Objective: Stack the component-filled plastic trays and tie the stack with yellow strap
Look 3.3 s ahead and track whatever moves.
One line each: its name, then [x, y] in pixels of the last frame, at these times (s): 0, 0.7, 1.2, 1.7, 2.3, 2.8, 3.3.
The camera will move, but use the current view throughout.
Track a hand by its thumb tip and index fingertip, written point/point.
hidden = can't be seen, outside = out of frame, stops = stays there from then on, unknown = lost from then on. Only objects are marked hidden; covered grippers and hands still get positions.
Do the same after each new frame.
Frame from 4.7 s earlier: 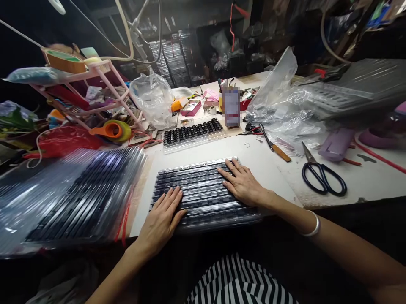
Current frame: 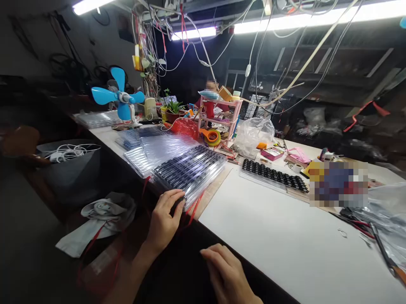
clear tray of black components: [187, 169] [188, 166] [184, 177] [229, 223] [280, 233] [285, 231] [285, 231]
clear ribbed plastic tray lid: [187, 167] [189, 163] [184, 175] [231, 220] [281, 230] [224, 167] [198, 157]
left hand: [183, 202]/[186, 193] [184, 200]/[188, 188] [152, 185]/[148, 181] [194, 195]/[196, 193] [232, 206]/[229, 198] [223, 187]/[212, 169] [182, 180]/[174, 162]
right hand: [214, 265]/[202, 256] [212, 228]/[209, 227] [225, 165]/[223, 166] [295, 250]/[285, 253] [349, 282]/[341, 260] [402, 288]/[401, 259] [362, 278]/[354, 260]

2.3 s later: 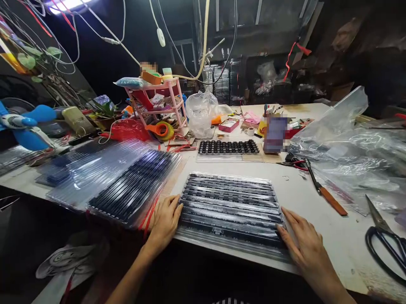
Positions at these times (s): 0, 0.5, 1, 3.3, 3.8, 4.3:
clear tray of black components: [230, 209] [230, 207] [230, 207] [238, 241] [232, 219] [231, 220]
clear ribbed plastic tray lid: [230, 206] [141, 176] [119, 172] [121, 169] stops
left hand: [181, 204]/[182, 195] [148, 198]/[135, 181] [110, 206]/[86, 192] [173, 239]/[173, 222] unknown
right hand: [281, 228]/[279, 208] [306, 223]/[307, 196] [290, 219]/[287, 204] [340, 271]/[318, 249] [315, 217]/[297, 214] [290, 210]/[287, 205]

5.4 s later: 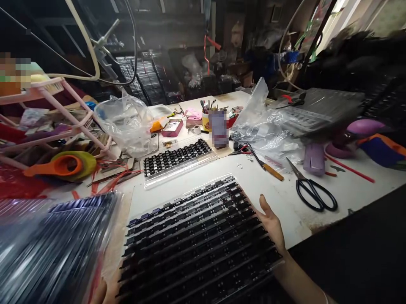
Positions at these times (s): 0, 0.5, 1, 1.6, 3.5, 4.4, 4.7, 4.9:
clear tray of black components: [195, 241] [202, 250] [204, 245] [198, 244] [204, 239] [195, 238] [195, 238] [200, 235]
right hand: [259, 194]/[237, 190] [247, 205]/[236, 203] [254, 212]/[252, 200] [246, 203]/[236, 194] [252, 215]/[252, 207] [245, 207]/[232, 207] [246, 208]/[233, 208] [246, 208]/[239, 207]

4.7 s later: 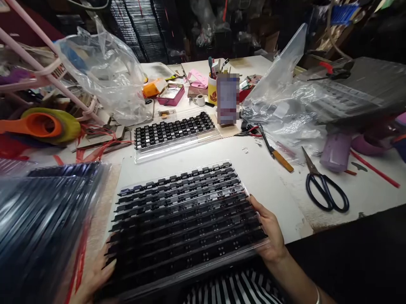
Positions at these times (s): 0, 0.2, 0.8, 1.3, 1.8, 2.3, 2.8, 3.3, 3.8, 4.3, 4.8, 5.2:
clear tray of black components: [184, 224] [190, 221] [192, 216] [195, 214] [194, 214] [185, 210] [182, 210] [188, 204] [190, 204] [193, 205] [188, 204] [185, 203]
left hand: [113, 256]/[117, 230] [116, 258]/[115, 231] [115, 259]/[119, 227] [115, 260]/[116, 226] [110, 257]/[115, 225] [109, 261]/[108, 234] [113, 253]/[108, 230] [116, 252]/[113, 226] [119, 255]/[117, 227] [120, 258]/[121, 227] [117, 258]/[119, 234] [116, 255]/[115, 229]
right hand: [246, 199]/[231, 198] [245, 199]/[238, 198] [256, 202]/[245, 194] [257, 204]/[249, 194] [256, 205]/[249, 193] [248, 200]/[241, 192] [248, 200]/[244, 192] [257, 200]/[244, 190] [254, 201]/[250, 192] [261, 201]/[252, 192] [255, 202]/[247, 192] [253, 200]/[245, 192]

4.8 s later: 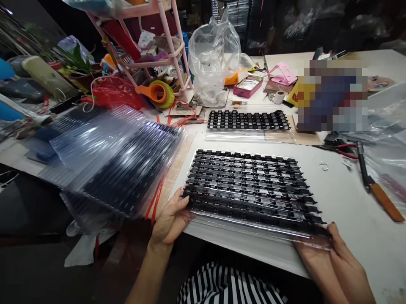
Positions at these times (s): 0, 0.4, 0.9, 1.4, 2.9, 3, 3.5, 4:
clear tray of black components: [249, 187] [247, 186] [246, 180] [247, 179] [253, 183] [252, 184] [253, 186] [250, 187]
left hand: [189, 197]/[192, 183] [187, 195]/[187, 179] [179, 190]/[181, 176] [181, 196]/[186, 180] [178, 193]/[190, 191] [177, 193]/[190, 191] [176, 192]/[191, 187] [177, 192]/[191, 185]
right hand: [327, 222]/[317, 207] [326, 219]/[318, 206] [331, 220]/[321, 199] [328, 220]/[318, 202] [336, 226]/[319, 219] [337, 227]/[320, 222] [354, 238]/[318, 227] [356, 238]/[322, 233]

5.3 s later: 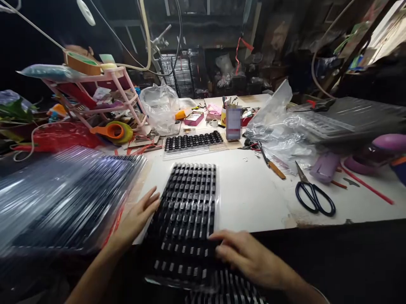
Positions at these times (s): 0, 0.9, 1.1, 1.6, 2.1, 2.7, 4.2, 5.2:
clear tray of black components: [187, 218] [202, 207] [203, 205] [205, 204] [200, 202] [200, 201] [207, 199] [207, 199]
clear ribbed plastic tray lid: [63, 194] [63, 194] [63, 194] [63, 194] [63, 194] [63, 194] [49, 202] hidden
left hand: [162, 199]/[159, 187] [140, 207]/[141, 198] [149, 190]/[149, 181] [156, 185]/[155, 178] [133, 195]/[139, 185] [129, 198]/[135, 188] [27, 264]/[24, 265] unknown
right hand: [217, 246]/[207, 240] [246, 200]/[244, 189] [239, 191]/[238, 181] [240, 191]/[239, 181] [250, 187]/[245, 179] [257, 187]/[249, 177] [251, 207]/[249, 196] unknown

